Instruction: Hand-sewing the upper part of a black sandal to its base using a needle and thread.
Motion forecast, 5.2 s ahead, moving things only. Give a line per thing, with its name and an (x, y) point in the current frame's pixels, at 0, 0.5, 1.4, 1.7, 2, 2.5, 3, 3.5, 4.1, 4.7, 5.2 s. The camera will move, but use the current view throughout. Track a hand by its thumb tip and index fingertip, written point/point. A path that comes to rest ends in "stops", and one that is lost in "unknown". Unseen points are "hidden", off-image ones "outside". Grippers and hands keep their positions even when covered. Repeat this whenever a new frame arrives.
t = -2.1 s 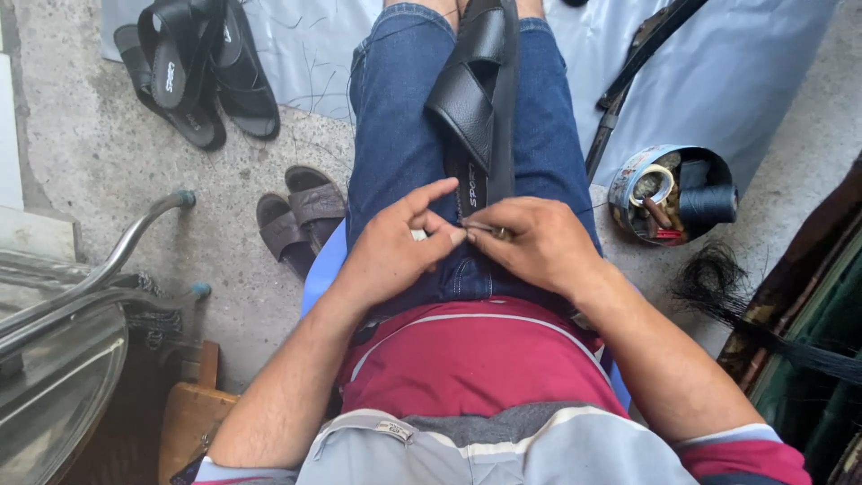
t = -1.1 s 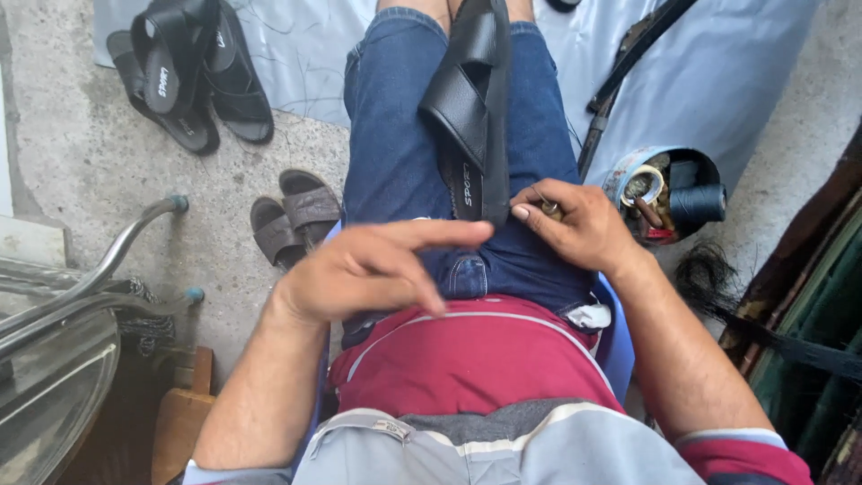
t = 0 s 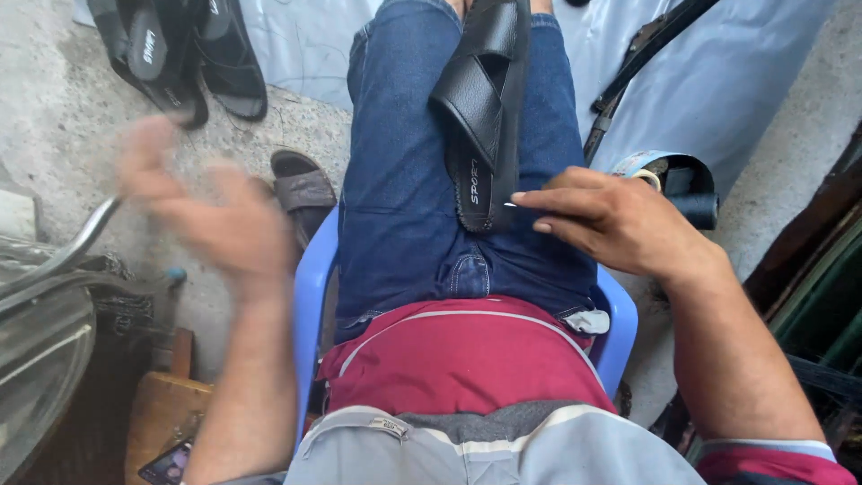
brass-handled sewing awl: (517, 205) (502, 209) (501, 210) (496, 217) (510, 216) (536, 215) (564, 213) (525, 231) (831, 187) (557, 209) (558, 215)
left hand: (217, 168)/(172, 125) (486, 225)/(483, 218) (487, 222)/(493, 218) (483, 233)/(487, 230) (480, 233)/(485, 235) (481, 221)/(512, 195) (485, 231)/(511, 192) (455, 243)/(459, 172) (452, 220)/(464, 206) (418, 277)/(440, 283) (470, 218)/(485, 200)
right hand: (540, 228)/(514, 200) (532, 220)/(511, 208) (524, 225)/(507, 212) (520, 235)/(505, 222) (520, 229)/(506, 217) (538, 246)/(513, 222) (523, 218)/(523, 210) (493, 237)/(476, 226) (832, 145)/(816, 137) (527, 208)/(531, 201) (524, 209)/(525, 201)

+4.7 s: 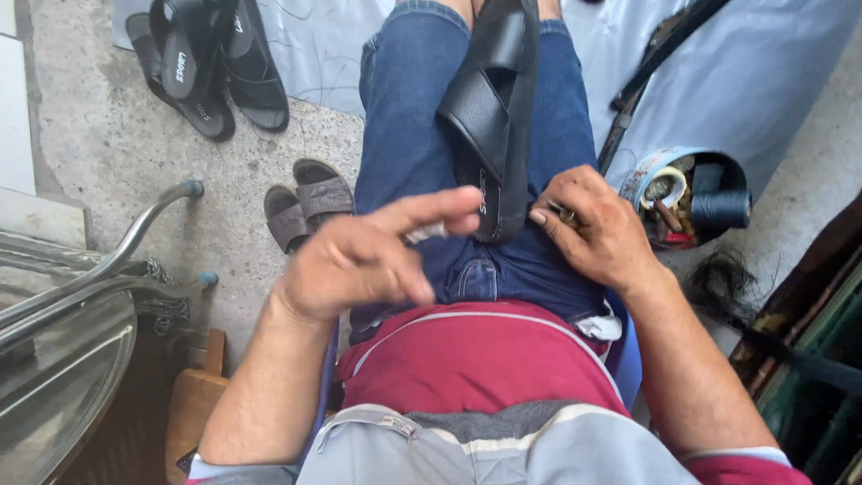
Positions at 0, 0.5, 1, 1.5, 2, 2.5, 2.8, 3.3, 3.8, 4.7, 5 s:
brass-handled sewing awl: (563, 214) (564, 221) (551, 197) (508, 217) (508, 216) (513, 217) (514, 216) (507, 214) (508, 214) (557, 210) (576, 209)
left hand: (409, 289)/(431, 294) (476, 224)/(491, 206) (319, 162)/(338, 163) (497, 245)/(493, 218) (494, 235)/(494, 225) (504, 232)/(508, 227) (501, 230)/(506, 224) (455, 231)/(450, 231) (478, 213)/(488, 184) (499, 212)/(525, 192) (485, 235)/(509, 189)
right hand: (533, 213)/(537, 206) (530, 215)/(531, 207) (565, 216)/(536, 185) (541, 230)/(517, 215) (546, 224)/(514, 216) (547, 233)/(520, 218) (544, 230)/(520, 216) (534, 228)/(521, 217) (531, 226)/(518, 215) (615, 225)/(584, 192) (536, 213)/(536, 206)

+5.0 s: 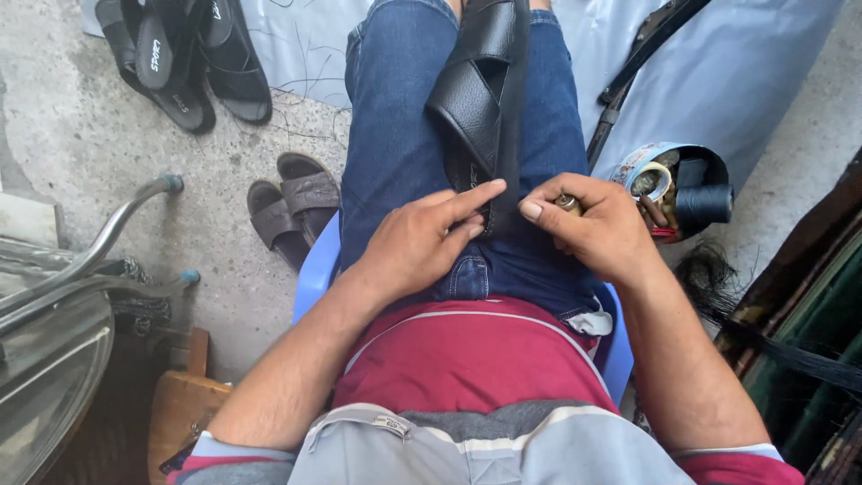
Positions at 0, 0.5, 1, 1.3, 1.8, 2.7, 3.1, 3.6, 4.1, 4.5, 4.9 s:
black cross-strap sandal: (481, 110) (482, 111) (482, 111) (482, 111) (484, 107) (566, 176) (506, 207) (503, 202) (503, 209) (513, 231) (522, 259)
brass-handled sewing awl: (567, 203) (536, 222) (548, 212) (554, 206) (567, 201) (699, 201) (591, 226) (589, 225) (591, 235) (606, 282) (597, 313)
black sewing thread: hidden hidden hidden hidden hidden hidden (462, 213) (482, 221) (463, 266) (449, 299) (461, 351)
left hand: (475, 230)/(500, 183) (448, 242)/(462, 185) (447, 210)/(454, 197) (446, 229)/(455, 216) (486, 230)/(479, 184) (468, 228)/(520, 222) (454, 225)/(477, 220) (462, 234)/(488, 231) (457, 250)/(481, 250) (438, 303)/(467, 310) (445, 355)/(482, 362)
right hand: (527, 208)/(526, 201) (501, 223)/(485, 216) unknown

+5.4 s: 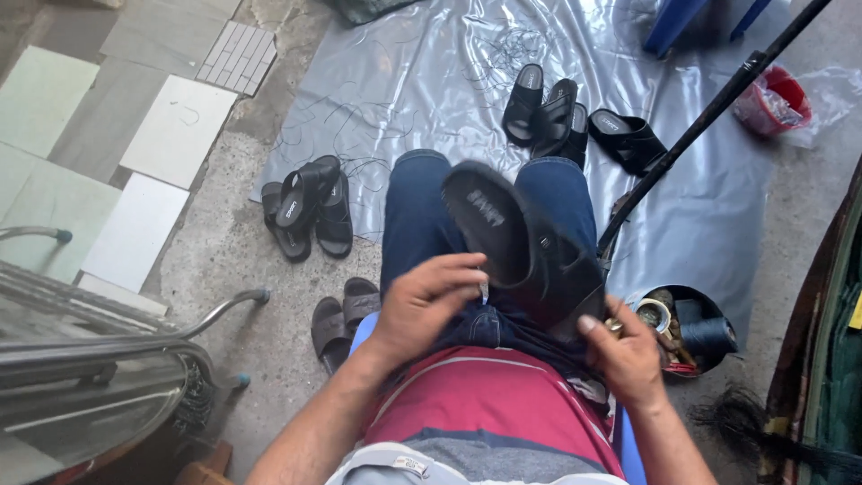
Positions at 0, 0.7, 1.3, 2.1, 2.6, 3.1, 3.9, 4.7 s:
black cross-strap sandal: (525, 253) (636, 193) (561, 295) (583, 337) (516, 227) (504, 222) (490, 214) (481, 221)
brass-handled sewing awl: (612, 326) (708, 308) (658, 313) (687, 301) (595, 275) (567, 283) (554, 272) (549, 268)
left hand: (469, 286)/(478, 274) (339, 225)/(322, 187) (501, 257)/(508, 234) (521, 296)/(538, 241) (490, 255)/(494, 252) (477, 256)/(470, 231) (476, 289)/(459, 227) (476, 286)/(452, 233)
right hand: (585, 322)/(591, 304) (679, 293)/(695, 263) (649, 319)/(629, 313) (678, 303)/(661, 314) (582, 259)/(576, 226) (523, 283)/(535, 232) (514, 271)/(532, 227) (512, 263)/(524, 230)

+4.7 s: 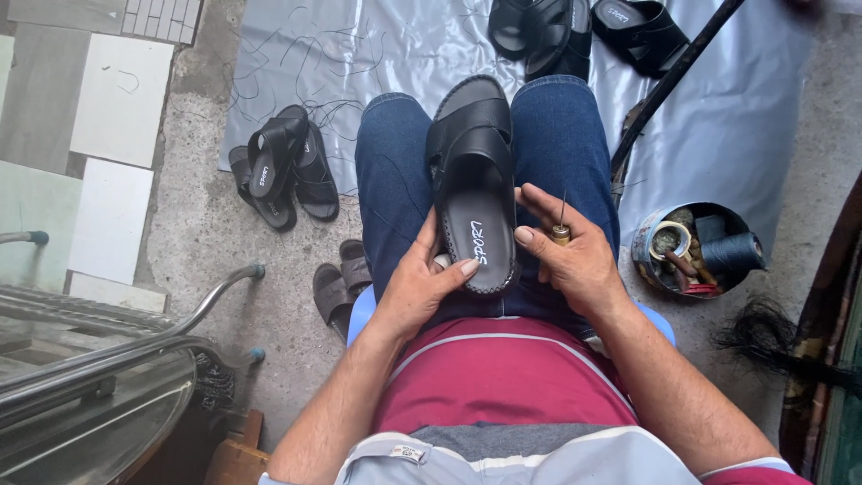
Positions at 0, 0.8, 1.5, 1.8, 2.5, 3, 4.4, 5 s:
black cross-strap sandal: (474, 183) (463, 149) (496, 104) (582, 35) (483, 161) (483, 151) (480, 160) (482, 163)
brass-handled sewing awl: (560, 233) (571, 239) (569, 182) (584, 155) (529, 193) (557, 252) (507, 233) (513, 237)
left hand: (476, 264)/(442, 200) (460, 244)/(418, 178) (442, 220)/(430, 145) (527, 257)/(535, 210) (450, 274)/(445, 228) (514, 272)/(523, 242) (500, 249)/(496, 245) (507, 249)/(506, 244)
right hand: (516, 232)/(527, 188) (525, 243)/(520, 216) (513, 189)/(532, 144) (522, 157)/(552, 118) (485, 218)/(521, 174) (522, 273)/(522, 273) (542, 235)/(509, 226) (541, 242)/(519, 231)

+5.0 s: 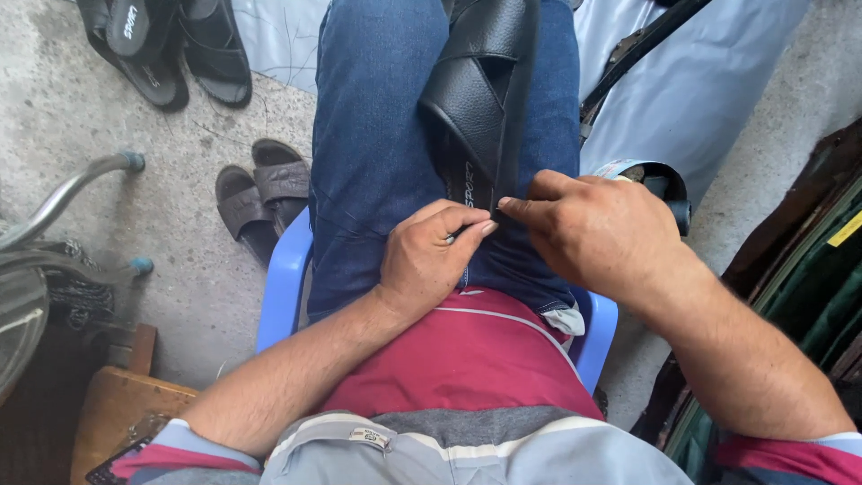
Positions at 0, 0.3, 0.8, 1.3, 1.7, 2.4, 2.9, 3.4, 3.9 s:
black cross-strap sandal: (481, 105) (480, 103) (478, 101) (484, 95) (481, 102) (487, 83) (488, 82) (485, 116) (485, 116)
brass-handled sewing awl: (497, 209) (499, 209) (492, 207) hidden hidden (559, 218) (478, 212) hidden hidden
left hand: (489, 225)/(488, 217) (493, 225)/(489, 220) (482, 223)/(488, 216) (485, 224)/(501, 212) (477, 210)/(508, 181) (472, 226)/(503, 180) (452, 237)/(455, 161) (446, 195)/(456, 183) (439, 227)/(452, 213)
right hand: (530, 223)/(506, 201) (534, 221)/(504, 203) (524, 222)/(503, 208) (524, 222)/(506, 209) (549, 240)/(512, 207) (519, 225)/(519, 218) (487, 229)/(472, 213) (779, 121)/(781, 129) (538, 210)/(539, 173)

